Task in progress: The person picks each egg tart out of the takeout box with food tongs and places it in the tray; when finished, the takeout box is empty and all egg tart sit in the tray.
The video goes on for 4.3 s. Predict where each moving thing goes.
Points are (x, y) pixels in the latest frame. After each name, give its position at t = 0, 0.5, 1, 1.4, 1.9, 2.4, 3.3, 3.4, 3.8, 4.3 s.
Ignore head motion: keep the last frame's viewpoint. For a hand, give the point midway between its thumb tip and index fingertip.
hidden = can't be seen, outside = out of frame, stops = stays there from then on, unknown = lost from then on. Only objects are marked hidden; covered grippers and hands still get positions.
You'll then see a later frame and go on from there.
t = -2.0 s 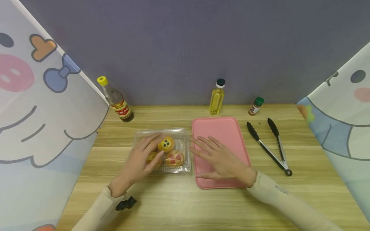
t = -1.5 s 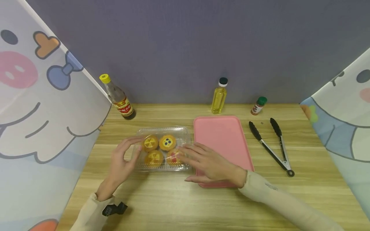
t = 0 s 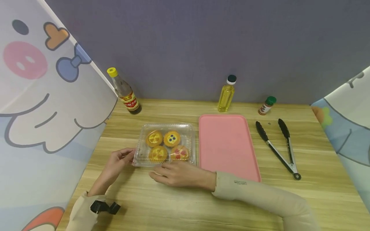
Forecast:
left hand: (133, 153) (133, 156) (134, 157) (133, 157) (132, 159) (132, 162) stops
right hand: (153, 178) (148, 175) (145, 174) (146, 174) (143, 172) (142, 171) stops

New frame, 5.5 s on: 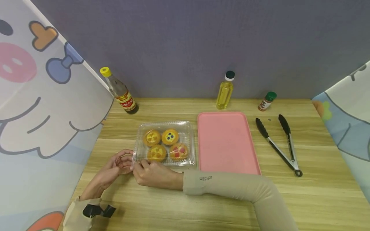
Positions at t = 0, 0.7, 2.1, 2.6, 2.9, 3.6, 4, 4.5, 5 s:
clear plastic hinged takeout box: (164, 144) (165, 145) (164, 143) (162, 143) (161, 142) (163, 140) (163, 138) (163, 136) (165, 136)
left hand: (132, 165) (130, 167) (129, 164) (129, 162) (129, 162) (128, 160) stops
right hand: (134, 171) (133, 172) (141, 163) (156, 145) (167, 133) (179, 115) (186, 105) (189, 105) (192, 111)

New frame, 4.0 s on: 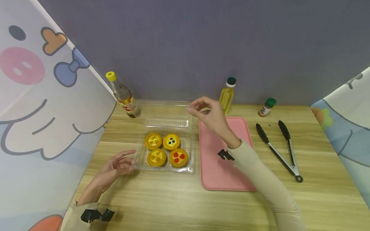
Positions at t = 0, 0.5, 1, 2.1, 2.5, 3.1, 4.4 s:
left hand: (130, 162) (130, 161) (129, 162) (132, 154) (134, 149) stops
right hand: (189, 108) (192, 109) (194, 115) (212, 127) (239, 135) (278, 146) (288, 148)

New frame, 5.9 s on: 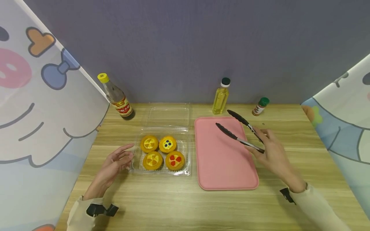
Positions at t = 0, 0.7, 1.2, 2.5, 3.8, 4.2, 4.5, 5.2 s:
black and steel food tongs: (249, 137) (220, 140) (203, 143) (191, 146) (192, 147) (191, 146) (190, 146) (199, 140)
egg tart with blueberries: (168, 144) (168, 144) (168, 144) (168, 144) (167, 145) (167, 144) (166, 143) (174, 134)
right hand: (252, 139) (221, 143) (204, 146) (187, 147) (188, 150) (187, 150) (187, 149) (200, 143)

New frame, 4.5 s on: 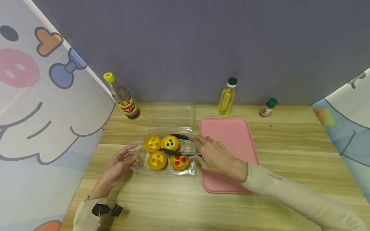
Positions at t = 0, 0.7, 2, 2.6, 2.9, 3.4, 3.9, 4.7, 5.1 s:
black and steel food tongs: (194, 147) (203, 141) (230, 133) (231, 135) (231, 135) (228, 134) (214, 138) (196, 147) (192, 152)
egg tart with blueberries: (170, 144) (178, 135) (207, 125) stops
right hand: (191, 150) (205, 145) (232, 137) (233, 138) (233, 138) (230, 137) (215, 141) (196, 151) (191, 155)

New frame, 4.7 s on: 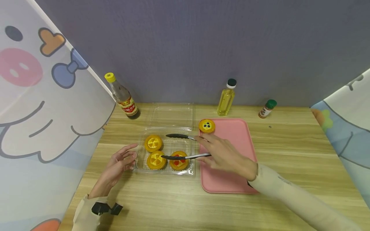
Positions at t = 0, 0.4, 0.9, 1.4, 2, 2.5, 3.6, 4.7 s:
black and steel food tongs: (195, 147) (191, 151) (189, 153) (185, 153) (185, 154) (188, 153) (204, 142) (235, 137)
egg tart with yellow fruit: (157, 160) (157, 160) (157, 160) (153, 160) (153, 160) (155, 160) (170, 140) (203, 126)
right hand: (195, 151) (190, 155) (187, 157) (182, 157) (182, 158) (185, 158) (206, 145) (238, 141)

